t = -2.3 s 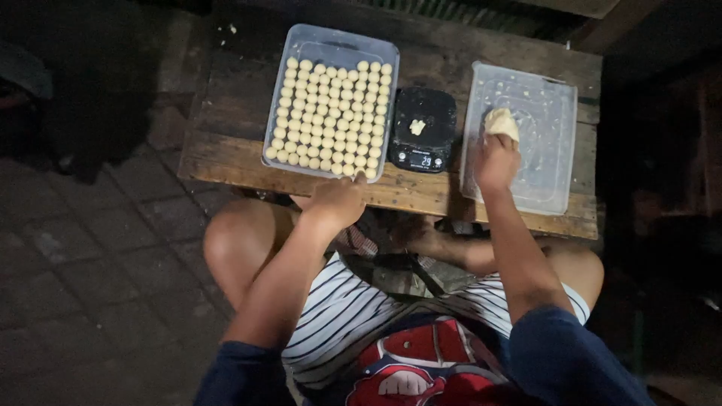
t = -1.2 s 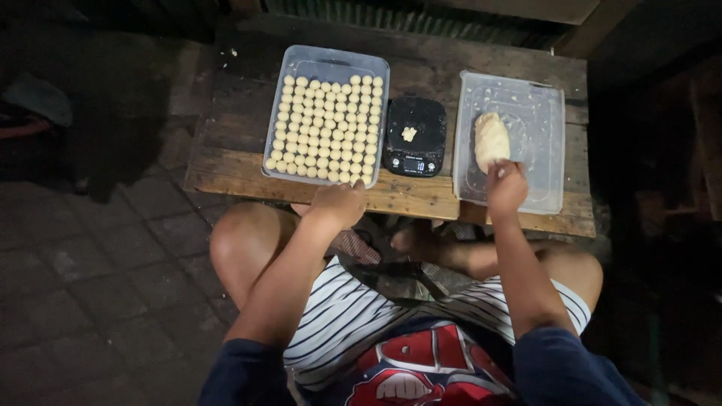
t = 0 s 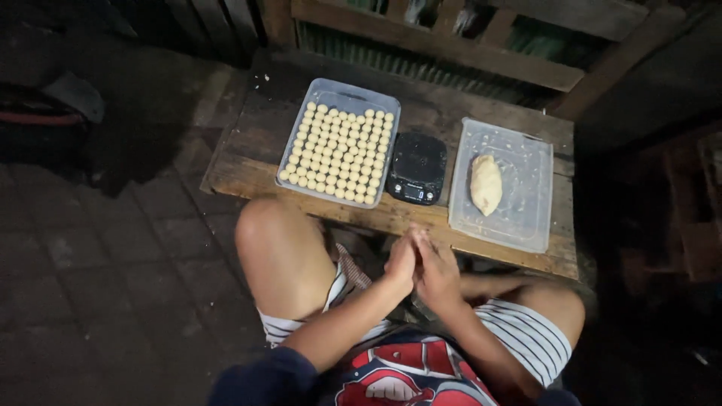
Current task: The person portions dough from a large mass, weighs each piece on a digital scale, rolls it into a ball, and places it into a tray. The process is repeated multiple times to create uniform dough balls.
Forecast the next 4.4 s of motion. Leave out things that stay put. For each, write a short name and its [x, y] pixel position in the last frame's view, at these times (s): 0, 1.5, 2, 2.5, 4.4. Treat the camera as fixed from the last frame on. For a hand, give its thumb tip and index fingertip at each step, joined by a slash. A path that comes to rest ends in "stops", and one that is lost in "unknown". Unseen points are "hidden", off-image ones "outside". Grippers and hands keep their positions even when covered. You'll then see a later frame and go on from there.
left hand: [420, 224]/[425, 238] [423, 206]/[459, 201] [428, 266]/[441, 224] [436, 216]/[458, 208] [434, 268]/[446, 236]
right hand: [410, 257]/[416, 235] [424, 275]/[436, 205] [438, 267]/[454, 203] [435, 262]/[453, 207] [442, 265]/[467, 209]

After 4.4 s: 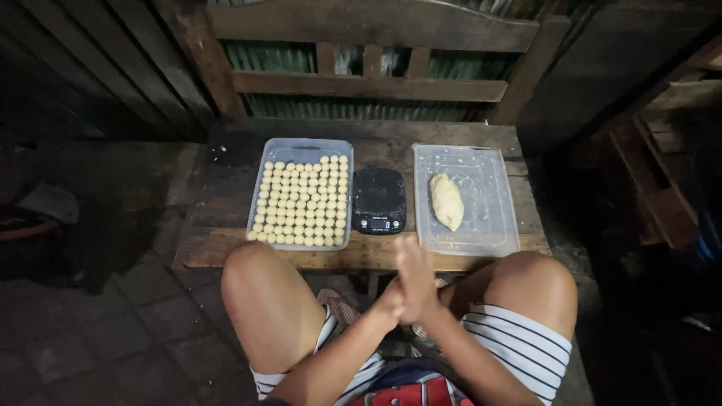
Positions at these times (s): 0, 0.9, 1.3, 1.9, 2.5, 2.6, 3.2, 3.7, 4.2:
small dough piece: hidden [401, 276] [399, 263] [324, 233] [309, 149] [310, 151] [315, 155] stops
left hand: [398, 296]/[401, 262] [399, 259]/[407, 264] [397, 254]/[405, 253] [338, 223]/[334, 228] [314, 148]/[311, 151] [315, 148]/[311, 150] [316, 148]/[312, 142] [346, 235]/[346, 219] [329, 319]/[325, 297]
right hand: [404, 291]/[415, 232] [420, 257]/[439, 221] [317, 157]/[315, 93] [377, 259]/[388, 253] [372, 257]/[380, 243] [371, 256]/[380, 241] [371, 253]/[384, 244] [378, 255]/[388, 247] [417, 241]/[421, 242]

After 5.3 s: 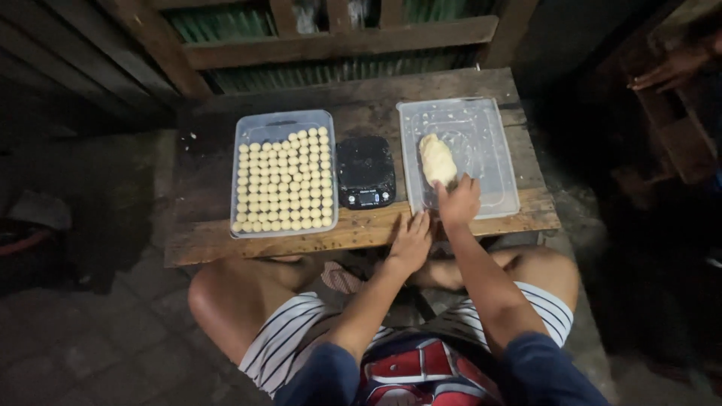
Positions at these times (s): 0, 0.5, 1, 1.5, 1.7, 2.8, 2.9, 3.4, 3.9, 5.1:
small dough piece: hidden hidden hidden [450, 192] [449, 198] [369, 171] stops
left hand: [429, 244]/[434, 226] [428, 237]/[432, 221] [430, 237]/[434, 221] [431, 238]/[434, 222] [433, 236]/[434, 220] [380, 274]/[378, 261] [380, 275]/[379, 261] [386, 289]/[385, 269] [386, 286]/[384, 272] [386, 284]/[394, 268]
right hand: [436, 183]/[459, 179] [443, 189]/[451, 189] [447, 196]/[451, 191] [445, 194]/[451, 190] [448, 199]/[452, 197] [371, 173]/[376, 163] [381, 172]/[386, 160] [441, 201]/[451, 197] [447, 199]/[451, 198] [424, 190]/[438, 189]

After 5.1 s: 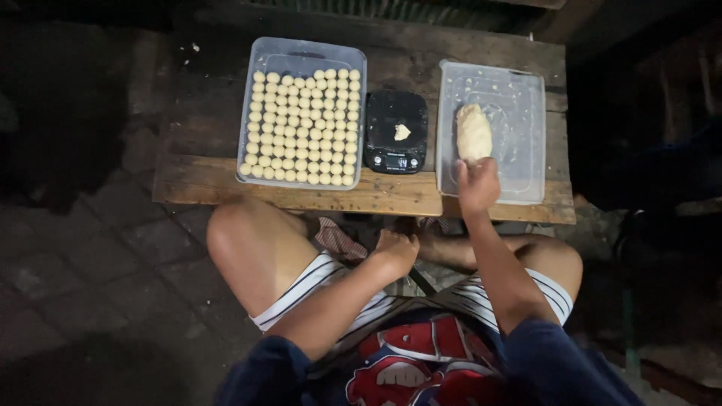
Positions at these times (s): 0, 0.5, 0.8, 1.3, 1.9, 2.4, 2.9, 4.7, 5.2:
small dough piece: [402, 132] [402, 132] [402, 132] [402, 132] [402, 132] [402, 132] [402, 132] [386, 204] [398, 216]
tiny pinch of dough: hidden [475, 174] [477, 175] [404, 131] hidden hidden hidden hidden hidden
left hand: [405, 254]/[412, 238] [399, 257]/[404, 240] [402, 259]/[407, 241] [405, 251]/[406, 245] [405, 258]/[415, 242] [399, 260]/[406, 243] [404, 257]/[411, 243] [399, 218]/[399, 210] [407, 215]/[408, 228]
right hand: [461, 163]/[476, 165] [475, 174]/[480, 176] [475, 172]/[477, 174] [408, 131]/[409, 132] [449, 173]/[458, 182] [460, 188]/[469, 192] [453, 166]/[456, 166] [385, 246]/[377, 243] unknown

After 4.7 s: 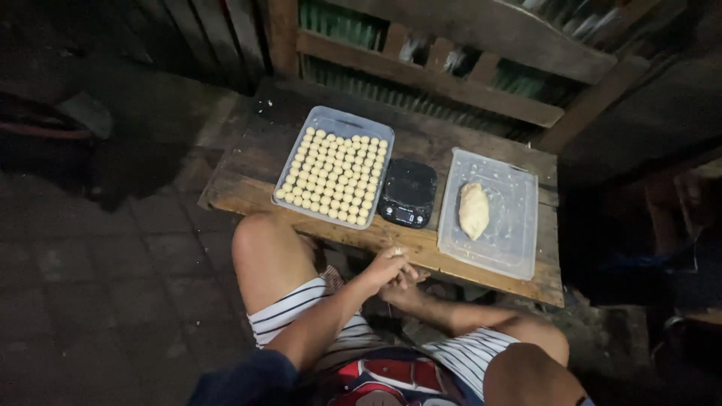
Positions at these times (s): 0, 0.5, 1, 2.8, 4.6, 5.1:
small dough piece: [398, 251] [408, 265] [424, 272] hidden hidden hidden
left hand: [409, 257]/[410, 252] [416, 258]/[415, 270] [433, 278]/[438, 279] [437, 302]/[449, 286] [444, 341]/[445, 282] [442, 292]/[448, 273]

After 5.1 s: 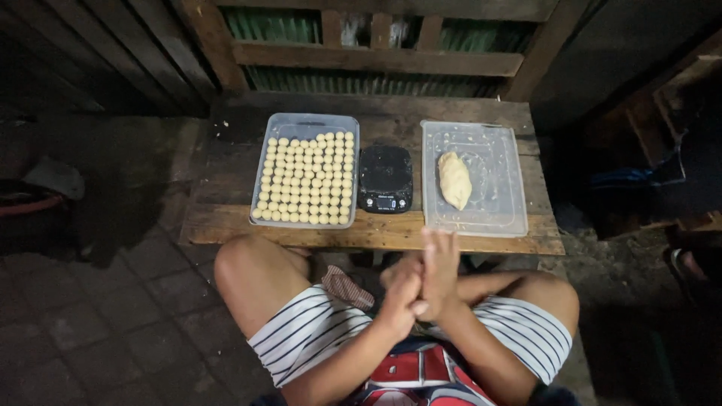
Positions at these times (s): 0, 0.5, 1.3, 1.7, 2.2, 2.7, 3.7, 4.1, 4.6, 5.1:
small dough piece: hidden hidden [374, 249] [301, 161] [301, 123] [305, 127] [314, 135] stops
left hand: [424, 277]/[428, 255] [379, 306]/[384, 265] [375, 241]/[374, 238] [303, 154]/[301, 155] [308, 124]/[302, 126] [304, 127]/[305, 122] [357, 258]/[358, 244] [408, 266]/[412, 257] [443, 252]/[446, 240] [443, 248]/[447, 235]
right hand: [419, 318]/[425, 245] [398, 314]/[394, 245] [379, 238]/[397, 243] [371, 251]/[377, 235] [368, 242]/[377, 228] [367, 240]/[378, 227] [383, 237]/[390, 234] [462, 207]/[478, 202] [459, 204]/[467, 203] [456, 208]/[470, 206]

